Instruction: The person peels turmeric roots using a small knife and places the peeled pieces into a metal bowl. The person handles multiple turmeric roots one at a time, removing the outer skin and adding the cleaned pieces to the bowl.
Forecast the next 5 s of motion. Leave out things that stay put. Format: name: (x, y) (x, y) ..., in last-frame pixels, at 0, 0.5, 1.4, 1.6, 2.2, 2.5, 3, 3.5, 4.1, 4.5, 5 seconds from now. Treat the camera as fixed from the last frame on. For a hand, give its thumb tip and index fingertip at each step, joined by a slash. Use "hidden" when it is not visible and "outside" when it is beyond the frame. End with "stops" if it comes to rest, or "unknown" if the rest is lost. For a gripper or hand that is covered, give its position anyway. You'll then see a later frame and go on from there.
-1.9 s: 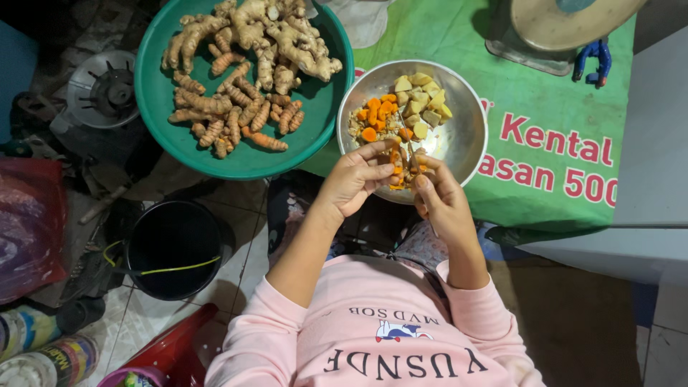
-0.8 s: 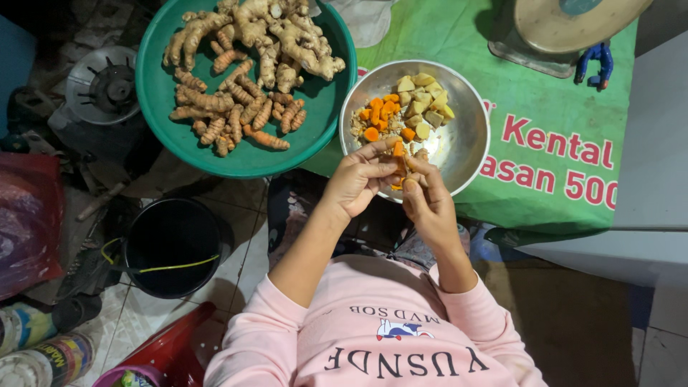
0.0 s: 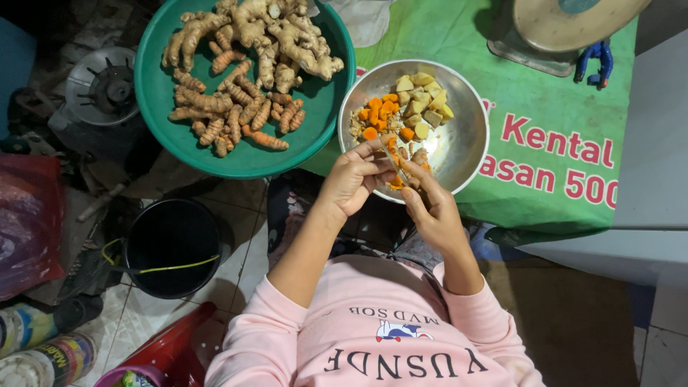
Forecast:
small knife: (406, 178) (406, 175) (412, 178) (408, 178) (409, 172) (419, 172) (408, 179) (407, 171) (418, 169) (421, 172) (399, 182)
slender turmeric piece: (391, 151) (396, 154) (396, 154) (396, 156) (400, 163) (400, 164) (394, 156) (397, 164) (400, 158) (396, 160) (391, 154)
right hand: (401, 188)/(401, 158) (401, 181)/(405, 156) (410, 175)/(411, 143) (406, 188)/(407, 154) (402, 173)/(409, 145) (421, 164)/(406, 149) (402, 185)/(406, 147) (399, 173)/(405, 143) (423, 162)/(414, 142) (422, 164)/(420, 155) (400, 195)/(402, 164)

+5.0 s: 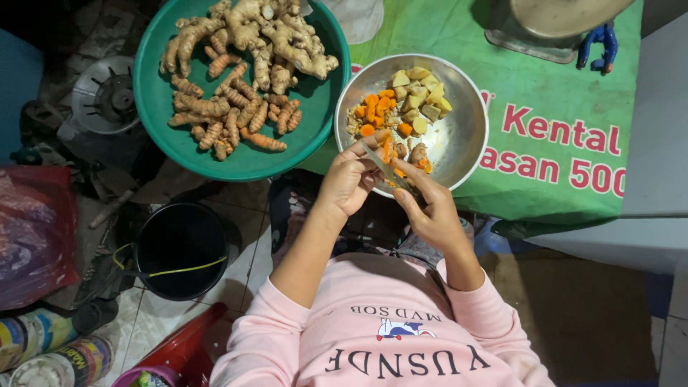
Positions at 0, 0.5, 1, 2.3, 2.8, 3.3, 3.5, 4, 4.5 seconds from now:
small knife: (393, 178) (396, 177) (390, 178) (398, 173) (401, 170) (411, 170) (415, 169) (405, 175) (404, 172)
slender turmeric piece: (387, 149) (388, 152) (388, 152) (390, 157) (391, 166) (392, 161) (388, 156) (392, 167) (393, 171)
left hand: (379, 153)/(385, 134) (379, 161)/(387, 142) (378, 161)/(387, 141) (379, 160)/(385, 149) (387, 162)/(392, 153) (381, 158)/(391, 149) (378, 156)/(387, 144) (383, 170)/(388, 153) (388, 171)/(391, 155)
right hand: (396, 192)/(397, 161) (397, 189)/(397, 164) (392, 187)/(397, 163) (399, 182)/(401, 155) (403, 180)/(405, 154) (421, 166)/(405, 152) (419, 160)/(404, 157) (401, 182)/(406, 151) (401, 179)/(406, 155)

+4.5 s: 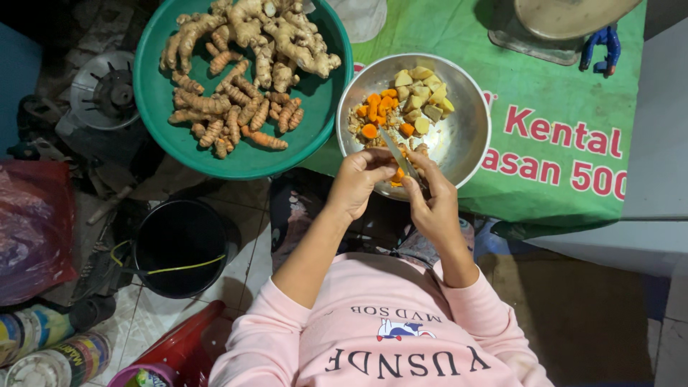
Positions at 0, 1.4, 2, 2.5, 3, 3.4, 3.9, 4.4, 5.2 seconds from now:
small knife: (409, 172) (463, 159) (452, 162) (453, 163) (460, 168) (452, 172) (420, 175) stops
slender turmeric piece: (398, 171) (372, 134) (377, 133) stops
stubby turmeric piece: hidden (403, 157) (403, 157) (396, 155) (389, 153) (394, 144) (392, 148) (388, 152) (393, 158)
left hand: (392, 170)/(395, 155) (362, 150)/(371, 120) (391, 145)/(407, 124) (406, 163)/(409, 161) (391, 152)/(398, 132) (396, 143)/(398, 129) (391, 159)/(394, 142) (383, 164)/(385, 141) (391, 159)/(390, 147)
right hand: (405, 179)/(411, 155) (449, 161)/(446, 154) (438, 160)/(438, 148) (444, 164)/(443, 159) (456, 164)/(458, 141) (456, 166)/(452, 150) (421, 181)/(424, 150) (414, 189)/(422, 154) (415, 184)/(420, 156)

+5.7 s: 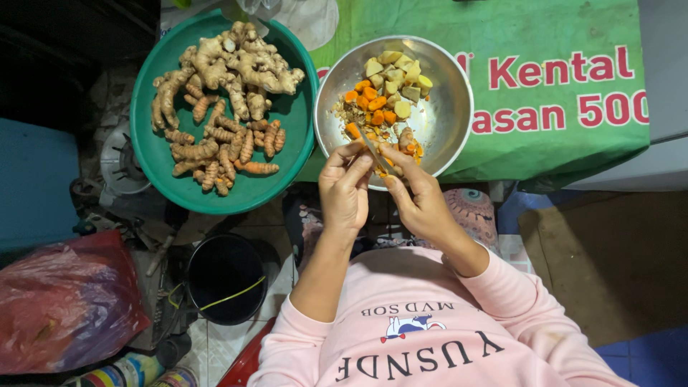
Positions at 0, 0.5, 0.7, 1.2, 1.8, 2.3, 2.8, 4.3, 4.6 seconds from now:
small knife: (387, 170) (389, 164) (396, 163) (389, 167) (386, 169) (387, 168) (398, 161) (385, 166) (387, 170)
right hand: (388, 179)/(384, 148) (391, 173)/(388, 142) (398, 165)/(389, 143) (391, 177)/(387, 144) (387, 180)/(382, 151) (388, 174)/(387, 144) (399, 159)/(392, 147) (386, 174)/(384, 149) (387, 179)/(383, 148)

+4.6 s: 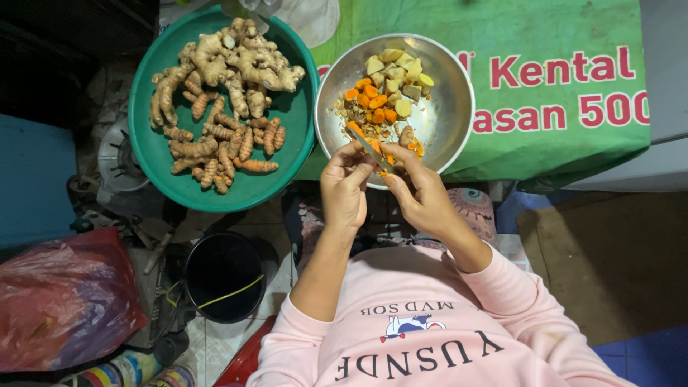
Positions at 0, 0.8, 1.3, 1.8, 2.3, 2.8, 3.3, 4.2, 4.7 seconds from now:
small knife: (389, 169) (394, 162) (416, 158) (410, 164) (390, 174) (390, 170) (390, 171) (410, 161) (405, 163)
stubby turmeric piece: (372, 147) (380, 160) (377, 155) (370, 150) (369, 146) (372, 149) (374, 153) (378, 153) (371, 151)
right hand: (388, 178)/(385, 146) (395, 169)/(392, 144) (420, 144)/(409, 158) (404, 166)/(399, 137) (389, 186)/(382, 153) (387, 178)/(388, 152) (390, 183)/(388, 150) (417, 160)/(407, 142) (403, 167)/(397, 138)

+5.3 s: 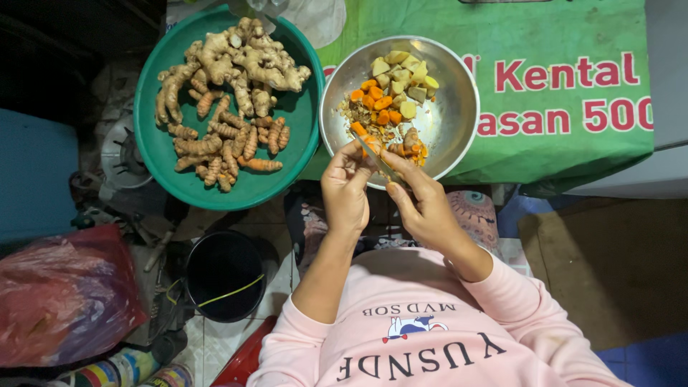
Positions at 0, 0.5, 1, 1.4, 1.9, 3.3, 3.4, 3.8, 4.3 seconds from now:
small knife: (391, 175) (391, 173) (394, 167) (400, 167) (412, 159) (415, 155) (413, 158) (392, 170) (391, 174)
stubby turmeric piece: (371, 146) (371, 148) (374, 153) (379, 159) (385, 155) (374, 145) stops
left hand: (373, 161)/(366, 141) (371, 160)/(366, 142) (377, 162)/(372, 144) (380, 162)/(378, 146) (381, 166)/(381, 143) (372, 158)/(367, 136) (372, 151)/(368, 132) (372, 150)/(368, 134) (368, 155)/(367, 142)
right hand: (390, 186)/(386, 154) (390, 183)/(390, 147) (394, 178)/(392, 148) (400, 176)/(397, 146) (414, 158)/(401, 142) (418, 152)/(407, 134) (412, 156)/(406, 132) (388, 170)/(385, 136) (389, 179)/(383, 147)

